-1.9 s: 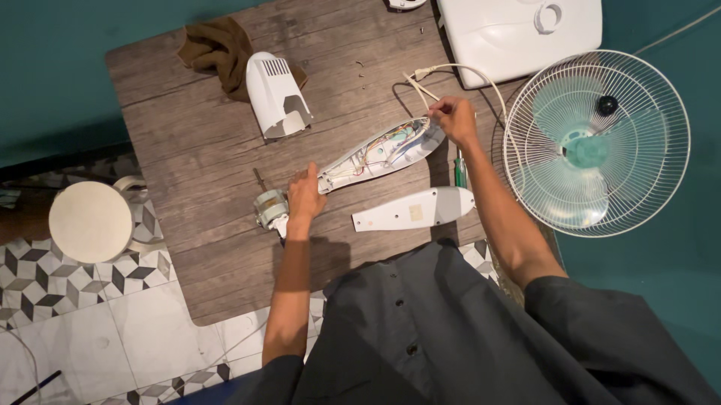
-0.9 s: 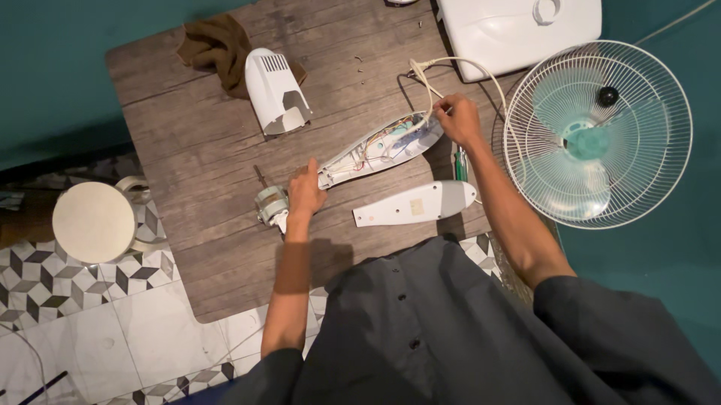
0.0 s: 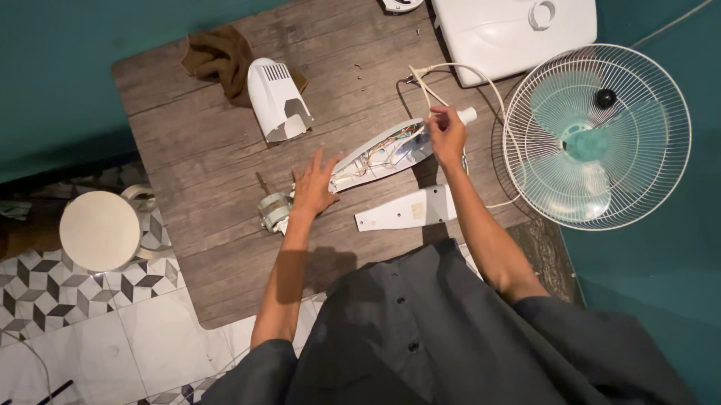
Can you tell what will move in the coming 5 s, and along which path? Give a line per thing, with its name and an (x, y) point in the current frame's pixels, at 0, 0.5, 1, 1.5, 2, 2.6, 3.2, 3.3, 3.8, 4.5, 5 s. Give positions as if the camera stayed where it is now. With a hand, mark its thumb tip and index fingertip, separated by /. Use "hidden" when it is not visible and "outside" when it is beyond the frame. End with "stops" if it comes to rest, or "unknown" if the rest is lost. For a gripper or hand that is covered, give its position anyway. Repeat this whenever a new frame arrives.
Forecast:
long white cover panel with sticker: (415, 209) (415, 209) (415, 209) (415, 209) (415, 209) (413, 212) (413, 183) (409, 177) (402, 162) stops
left hand: (338, 199)/(339, 155) (337, 191)/(353, 148) (395, 181)/(414, 143) (397, 162)/(412, 140) (393, 163)/(410, 138) (387, 153)/(404, 132) (389, 153)/(404, 135) (392, 153)/(404, 136) (390, 144)/(395, 139) (395, 146)/(399, 135) (425, 123)/(437, 108)
right hand: (427, 119)/(433, 110) (431, 131)/(436, 116) (436, 133)/(431, 117) (437, 136)/(432, 115) (426, 177)/(428, 150) (419, 237)/(415, 193) (423, 207)/(409, 166) (418, 199)/(403, 159) (412, 181)/(396, 142) (414, 178)/(405, 133) (415, 177)/(410, 137)

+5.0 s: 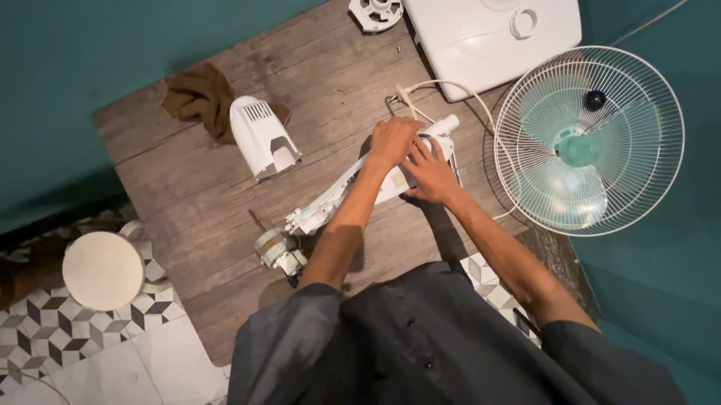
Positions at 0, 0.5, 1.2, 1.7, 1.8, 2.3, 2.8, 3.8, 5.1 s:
white fan column housing with motor: (363, 181) (371, 176) stops
long white cover panel with sticker: (392, 180) (393, 175) (393, 172) (392, 171) (392, 171) (392, 171) (388, 175) (382, 166) (383, 166)
left hand: (412, 141)/(422, 125) (410, 130)/(425, 120) (412, 124)/(423, 120) (411, 123)/(422, 120) (411, 124)/(422, 121) (414, 130)/(425, 121) (410, 128)/(421, 122) (331, 221)/(313, 199) (349, 209)/(330, 190)
right hand: (408, 195)/(398, 156) (405, 192)/(394, 156) (406, 194)/(389, 158) (404, 192)/(390, 154) (405, 191)/(390, 154) (404, 190)/(388, 154) (403, 191)/(386, 154) (408, 177)/(380, 142) (410, 177)/(379, 143)

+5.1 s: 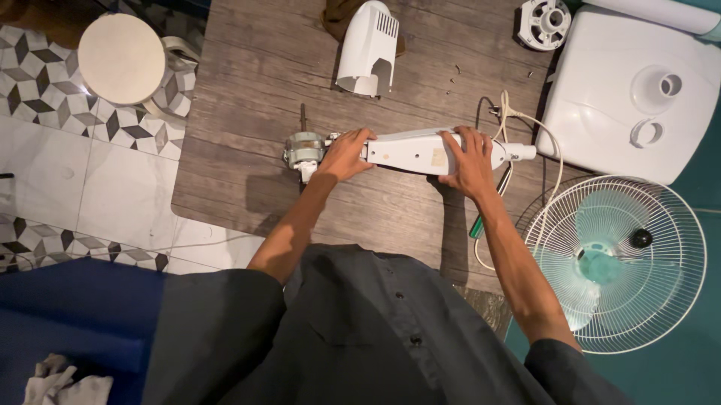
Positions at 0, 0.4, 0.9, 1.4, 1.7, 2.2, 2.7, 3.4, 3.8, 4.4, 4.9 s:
white fan column housing with motor: (413, 153) (413, 153) (413, 152) (417, 152) (416, 155) (399, 161) (403, 161) (405, 161) (409, 164) (421, 172) (423, 173)
long white cover panel with sticker: (431, 154) (432, 153) (432, 154) (435, 153) (434, 155) (422, 155) (429, 152) (428, 157) (432, 160) (438, 166) (438, 170)
left hand: (372, 166)/(372, 137) (371, 168)/(371, 140) (371, 168)/(371, 143) (373, 166)/(373, 141) (369, 164)/(371, 142) (358, 154)/(367, 128) (369, 153)/(390, 119) (370, 155)/(392, 124) (379, 148)/(397, 123) (396, 181)/(436, 147) (398, 179)/(437, 149)
right hand: (440, 183)/(443, 133) (442, 181)/(443, 132) (441, 181)/(443, 134) (447, 170)/(446, 130) (445, 179)/(445, 133) (434, 191)/(437, 144) (440, 187)/(441, 145) (433, 199)/(447, 147) (431, 198)/(448, 150) (468, 185)/(480, 169) (486, 213)/(499, 202)

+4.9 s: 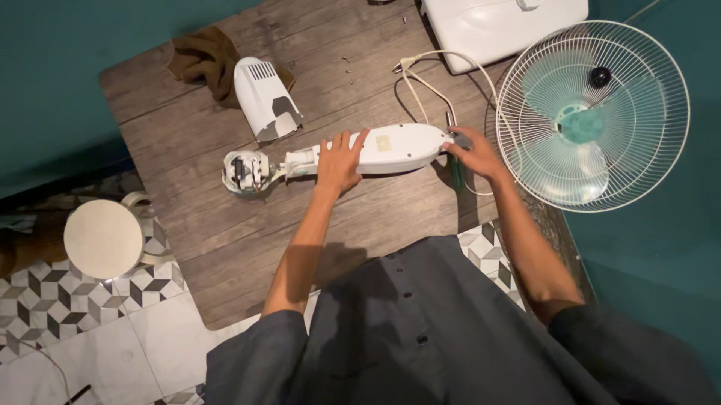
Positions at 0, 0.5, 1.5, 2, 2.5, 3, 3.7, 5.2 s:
white fan column housing with motor: (372, 155) (368, 170) (370, 173) (372, 174) (373, 174) (372, 169) (372, 166) (374, 172)
long white cover panel with sticker: (381, 144) (379, 162) (381, 167) (384, 168) (384, 168) (382, 163) (381, 161) (387, 165)
small metal screw: (350, 84) (350, 84) (350, 84) (350, 84) (350, 84) (350, 84) (359, 85) (457, 171)
left hand: (357, 176)/(365, 129) (350, 178)/(359, 150) (377, 178)/(366, 150) (380, 177)/(373, 146) stops
right hand: (445, 146)/(450, 130) (424, 167)/(434, 134) (425, 170)/(424, 137) (431, 167)/(424, 139) (432, 168)/(427, 140) (424, 136)/(443, 107) (359, 91)/(358, 80) (459, 173)/(459, 168)

